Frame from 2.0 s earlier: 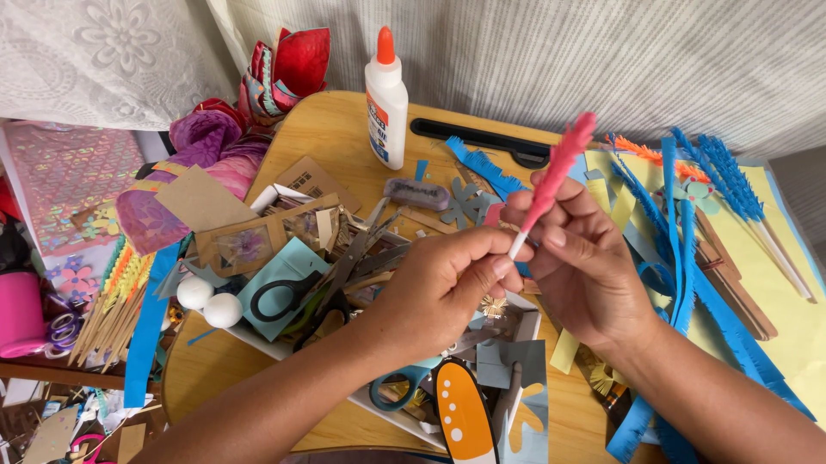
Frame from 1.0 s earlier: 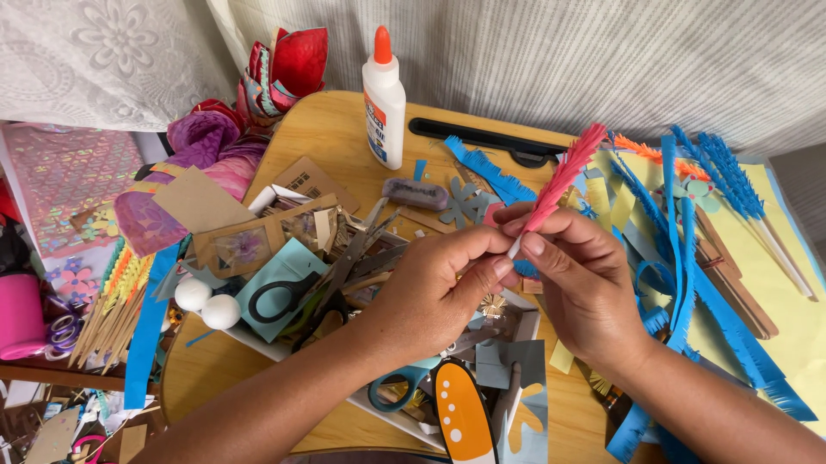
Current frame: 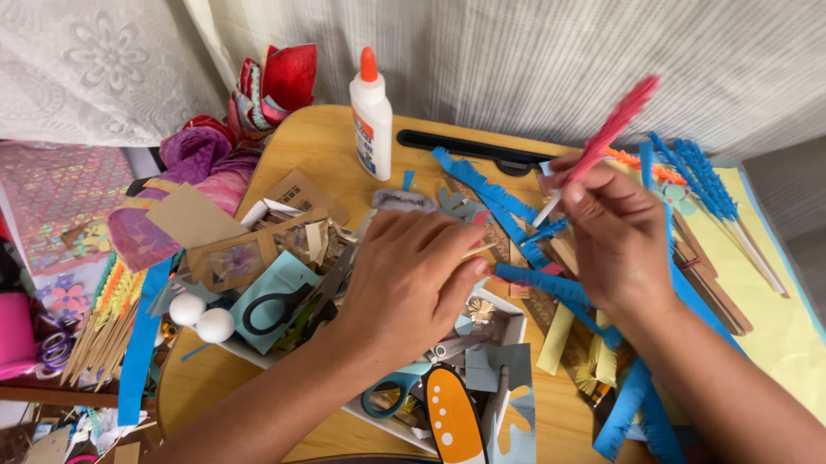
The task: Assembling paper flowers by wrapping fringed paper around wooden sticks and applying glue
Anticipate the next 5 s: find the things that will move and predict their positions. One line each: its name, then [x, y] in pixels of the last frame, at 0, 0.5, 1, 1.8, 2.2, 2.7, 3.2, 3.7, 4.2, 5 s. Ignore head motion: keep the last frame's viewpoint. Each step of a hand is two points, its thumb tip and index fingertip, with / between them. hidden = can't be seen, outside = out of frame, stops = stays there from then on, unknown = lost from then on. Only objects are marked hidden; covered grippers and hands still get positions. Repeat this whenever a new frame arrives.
pink fringed paper flower on white stick: [604, 139] [622, 136] [521, 248] [530, 254] [540, 249] [532, 232] [574, 210] [557, 216] [557, 208] [554, 203]
thin wooden skewer: [475, 251] [482, 246] [458, 250] [466, 232] [469, 237] [473, 244] [480, 243] hidden hidden hidden
left hand: [482, 253]/[481, 239] [472, 244]/[469, 245] [491, 258]/[479, 210] [511, 269]/[504, 239] [510, 267]/[499, 228] [498, 254]/[489, 221] [502, 270]/[482, 244] [517, 295]/[505, 294] [514, 289]/[487, 294] [504, 282]/[477, 299]
right hand: [568, 191]/[567, 182] [591, 177]/[592, 168] [550, 226]/[540, 213] [554, 225]/[548, 216] [553, 219]/[561, 214] [535, 225]/[548, 216] [530, 257]/[542, 241] [521, 273]/[514, 257] [525, 265]/[519, 216] [516, 274]/[492, 245]

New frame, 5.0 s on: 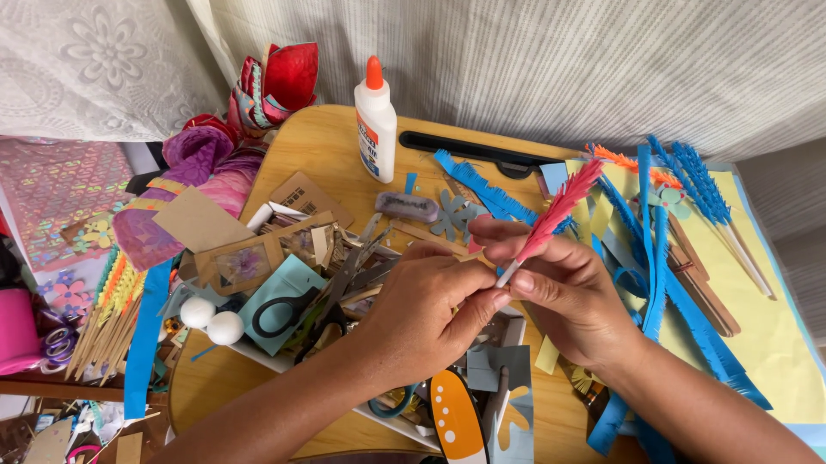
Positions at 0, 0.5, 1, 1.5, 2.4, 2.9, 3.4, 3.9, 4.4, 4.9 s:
pink fringed paper flower on white stick: [555, 215] [553, 219] [549, 232] [549, 240] [575, 218] outside [786, 172] [766, 192] [759, 188] [734, 206]
left hand: [505, 291]/[479, 306] [510, 295]/[483, 306] [505, 295]/[494, 297] [506, 295]/[488, 295] [507, 295]/[496, 295] [502, 298]/[497, 292] [509, 304]/[499, 301] [507, 308]/[494, 302] [505, 311]/[494, 305] [504, 314]/[493, 309]
right hand: [517, 283]/[494, 253] [518, 273]/[505, 262] [511, 279]/[510, 272] [511, 282]/[502, 265] [520, 259]/[527, 250] [781, 111]/[779, 110] [759, 211]/[760, 198] [749, 223]/[755, 218] [743, 223]/[740, 218] [743, 233]/[747, 223]

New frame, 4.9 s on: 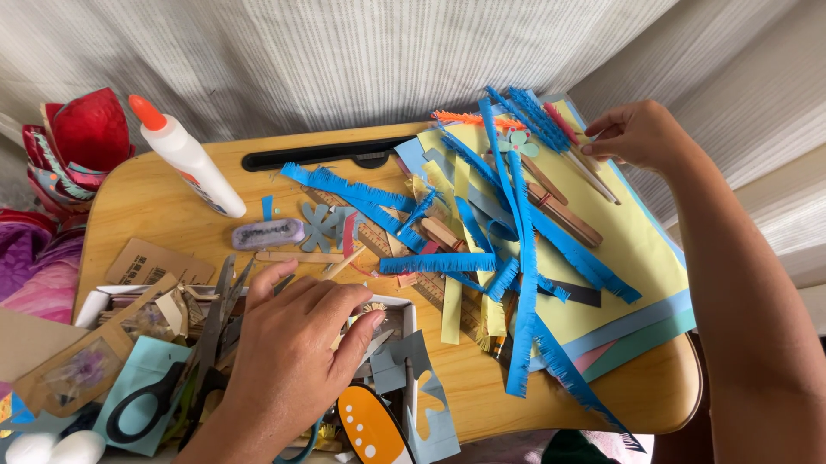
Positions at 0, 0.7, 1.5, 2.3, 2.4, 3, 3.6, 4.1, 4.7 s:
pink fringed paper flower on white stick: [568, 130] [550, 131] stops
thin wooden skewer: [342, 266] [343, 260] [342, 261] [338, 263] [337, 264] [338, 262] [324, 273] [331, 273] [336, 269]
small blue fringed paper flower: [417, 214] [417, 214] [417, 214] [417, 214] [417, 214] [417, 214] [479, 174] [534, 139] [557, 147]
short blue fringed paper strip: [438, 263] [438, 263] [438, 263] [424, 285] [438, 292] stops
left hand: [375, 312]/[363, 312] [376, 304]/[363, 300] [373, 300]/[356, 305] [369, 303]/[357, 309] [369, 302]/[352, 310] [353, 290]/[341, 293] [292, 250]/[282, 266] [298, 258]/[292, 266] [300, 259]/[297, 267]
right hand: [585, 151]/[587, 141] [507, 172]/[498, 172] [500, 231]/[467, 236] [456, 260]/[474, 251] [466, 252]/[486, 245] [460, 237]/[456, 227] [425, 236]/[406, 237] [552, 136]/[561, 132] [589, 171]/[589, 173]

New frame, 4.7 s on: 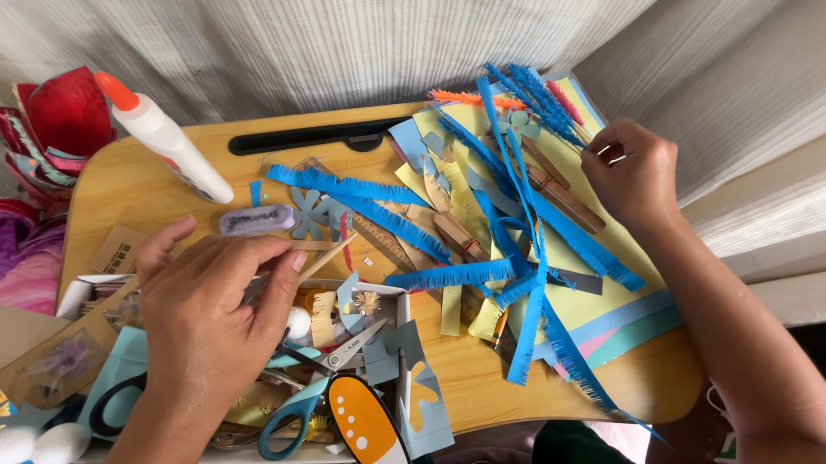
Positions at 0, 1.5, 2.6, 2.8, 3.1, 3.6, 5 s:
gray-blue paper strip: [494, 195] [484, 194] [499, 70] [475, 160] [469, 220] stops
long blue fringed paper strip: [534, 229] [535, 272] [536, 233] stops
wide blue fringed paper strip: [572, 232] [469, 142] [576, 235] [576, 235] [576, 235] [564, 265] [557, 292]
left hand: [288, 248]/[285, 257] [304, 251]/[298, 259] [306, 253]/[297, 263] [305, 255]/[299, 265] [309, 253]/[299, 262] [310, 253]/[301, 260] [313, 258]/[308, 267]
right hand: [593, 153]/[594, 156] [479, 255]/[483, 183] [574, 89]/[564, 102] [531, 186]/[516, 170] [554, 187]/[540, 176] [559, 240]/[553, 222] [538, 176]/[538, 158]

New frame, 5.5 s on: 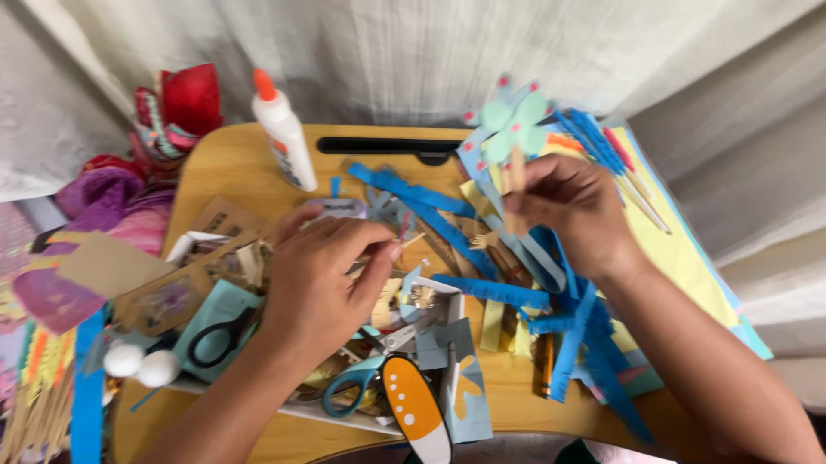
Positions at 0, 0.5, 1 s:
thin wooden skewer: [408, 242] [384, 255] [361, 266]
green paper flower on popsicle stick: [514, 130] [385, 146] [439, 125]
blue pink-dotted paper flower on popsicle stick: [488, 134] [362, 143] [340, 130]
left hand: [392, 240]/[388, 248] [382, 242]/[386, 234] [355, 224]/[356, 219]
right hand: [505, 205]/[513, 189] [389, 224]/[398, 201] [437, 189]/[435, 188]

